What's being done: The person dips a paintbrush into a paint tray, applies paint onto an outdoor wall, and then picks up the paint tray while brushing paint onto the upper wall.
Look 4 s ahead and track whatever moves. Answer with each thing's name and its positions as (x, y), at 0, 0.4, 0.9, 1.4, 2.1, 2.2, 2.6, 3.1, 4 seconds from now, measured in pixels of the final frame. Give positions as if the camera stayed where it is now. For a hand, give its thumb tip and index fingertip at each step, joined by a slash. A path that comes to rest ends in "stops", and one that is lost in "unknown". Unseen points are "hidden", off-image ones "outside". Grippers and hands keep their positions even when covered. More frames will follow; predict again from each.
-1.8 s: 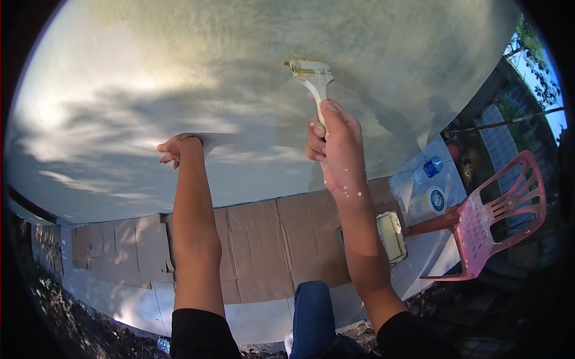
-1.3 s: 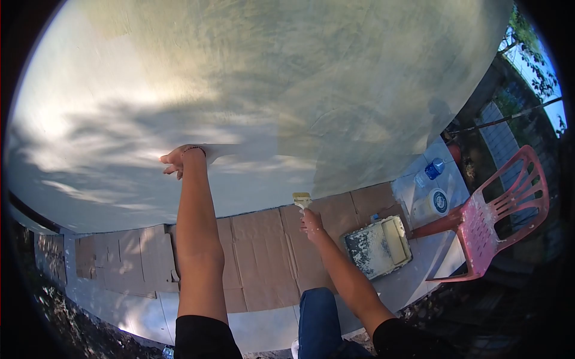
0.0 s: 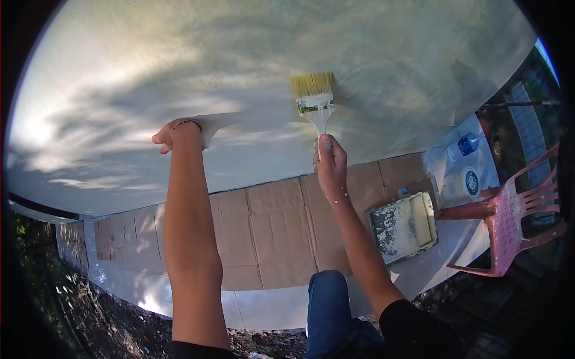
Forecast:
white-handled paintbrush: (317, 109) (317, 173) (321, 136) (338, 137) (340, 145) (356, 122) (333, 160) (371, 116) (334, 148)
left hand: (168, 134)/(157, 141) (168, 130)/(159, 135) (172, 124)/(164, 128) (179, 128)/(171, 130) (182, 131)/(174, 133) (182, 132)/(174, 134) (181, 134)/(173, 138) (184, 131)/(175, 135) (187, 140)/(178, 143)
right hand: (325, 138)/(316, 153) (319, 178)/(316, 188) (323, 153)/(317, 166) (345, 151)/(339, 169) (346, 154)/(341, 169) (366, 144)/(357, 165) (335, 171)/(332, 184) (376, 140)/(363, 162) (335, 163)/(332, 177)

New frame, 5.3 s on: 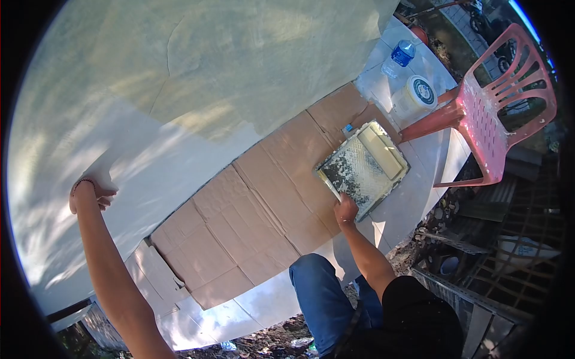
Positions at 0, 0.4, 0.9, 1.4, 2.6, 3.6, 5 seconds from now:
white-handled paintbrush: (333, 189) (324, 239) (359, 236) (371, 194) (383, 196) (386, 212) (244, 142)
paint-stained rectangular tray: (363, 171) (352, 200) (359, 210) stops
left hand: (110, 196)/(104, 202) (113, 196)/(105, 203) (114, 195)/(107, 202) (116, 194)/(108, 201) (116, 193)/(109, 200) (89, 176)/(90, 192) (83, 203)/(69, 203)
right hand: (336, 200)/(341, 197) (336, 245)/(339, 242) (367, 249)/(371, 245) (373, 198)/(374, 191) (393, 202)/(391, 199) (398, 225)/(393, 218) (254, 149)/(254, 145)

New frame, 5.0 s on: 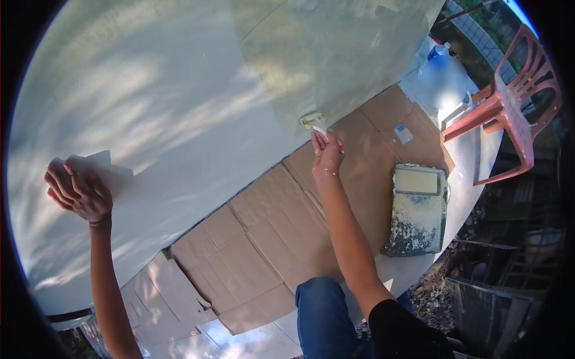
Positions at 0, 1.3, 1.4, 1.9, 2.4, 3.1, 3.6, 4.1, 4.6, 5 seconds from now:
white-handled paintbrush: (317, 125) (328, 155) (317, 135) (320, 132) (323, 137) (324, 148) (323, 137) (310, 128) (306, 140) (306, 156)
left hand: (89, 169)/(66, 160) (139, 99)/(137, 67) (143, 101)/(136, 66) (149, 97)/(136, 61) (155, 95)/(142, 57) (152, 95)/(140, 57) (151, 96)/(138, 59) stops
right hand: (332, 132)/(328, 130) (338, 156)/(337, 157) (328, 138)/(328, 138) (333, 142)/(333, 140) (336, 146)/(336, 143) (332, 153)/(333, 150) (330, 143)/(332, 142) (321, 142)/(321, 139) (315, 145)/(316, 144) (313, 162)/(314, 161)

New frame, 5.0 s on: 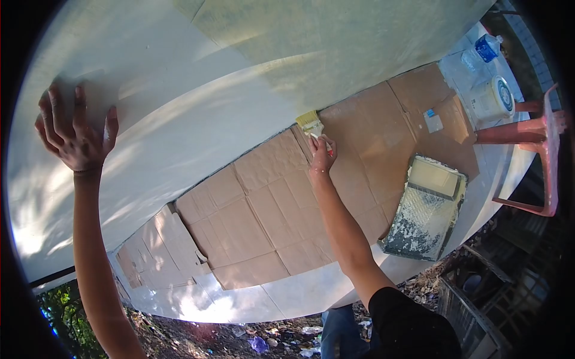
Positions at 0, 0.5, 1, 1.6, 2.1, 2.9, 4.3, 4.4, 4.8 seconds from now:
white-handled paintbrush: (314, 129) (316, 94) (309, 130) (314, 131) (316, 130) (298, 110) hidden hidden (269, 127)
left hand: (109, 101)/(78, 82) (109, 101)/(79, 82) (111, 102)/(78, 83) (111, 102)/(78, 83) (111, 103)/(79, 84) (110, 103)/(80, 82) (105, 113)/(85, 88) (98, 122)/(74, 95) (64, 199)/(80, 196)
right hand: (321, 136)/(323, 135) (333, 124)/(336, 117) (312, 134)/(314, 133) (327, 138)/(329, 137) (319, 140)/(323, 139) (316, 143)/(319, 136) unknown

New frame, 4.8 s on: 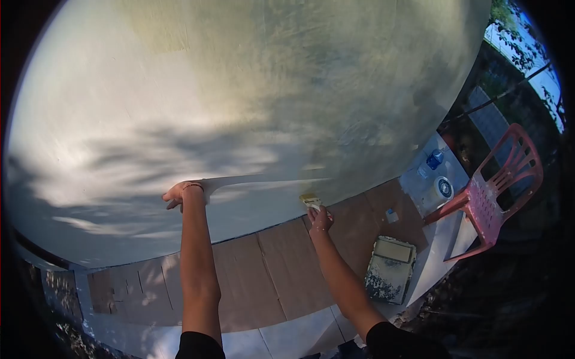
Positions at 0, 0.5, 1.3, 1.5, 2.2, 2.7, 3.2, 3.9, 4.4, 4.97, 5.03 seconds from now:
white-handled paintbrush: (313, 206) (312, 145) (298, 162) (302, 210) (295, 217) (297, 125) (301, 163) (309, 204) (315, 173) (406, 357) outside
right hand: (320, 204)/(320, 206) (325, 162)/(326, 161) (304, 176)/(307, 175) (308, 209)/(310, 211) (303, 213)/(303, 215) (312, 143)/(310, 140) (309, 162)/(311, 165) (314, 205)/(316, 207) (321, 186)/(319, 186) (415, 355)/(406, 358) outside

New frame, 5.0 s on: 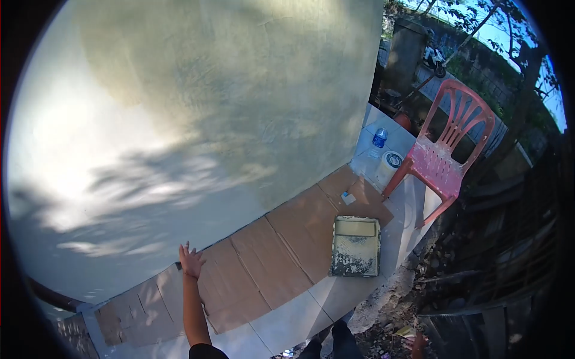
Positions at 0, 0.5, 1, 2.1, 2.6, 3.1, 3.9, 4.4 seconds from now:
white-handled paintbrush: (409, 334) (406, 329) (402, 323) (424, 300) (399, 261) (368, 224) (382, 236) (341, 264)
left hand: (178, 247)/(187, 243) outside outside (310, 345)/(305, 341) outside outside outside (125, 245)/(120, 228)
right hand: (414, 327)/(408, 333) (409, 331)/(406, 334) (406, 323)/(409, 323) (427, 292)/(428, 293) (399, 260)/(398, 259) (369, 231)/(365, 227) (393, 242)/(385, 242) (357, 275)/(348, 271)

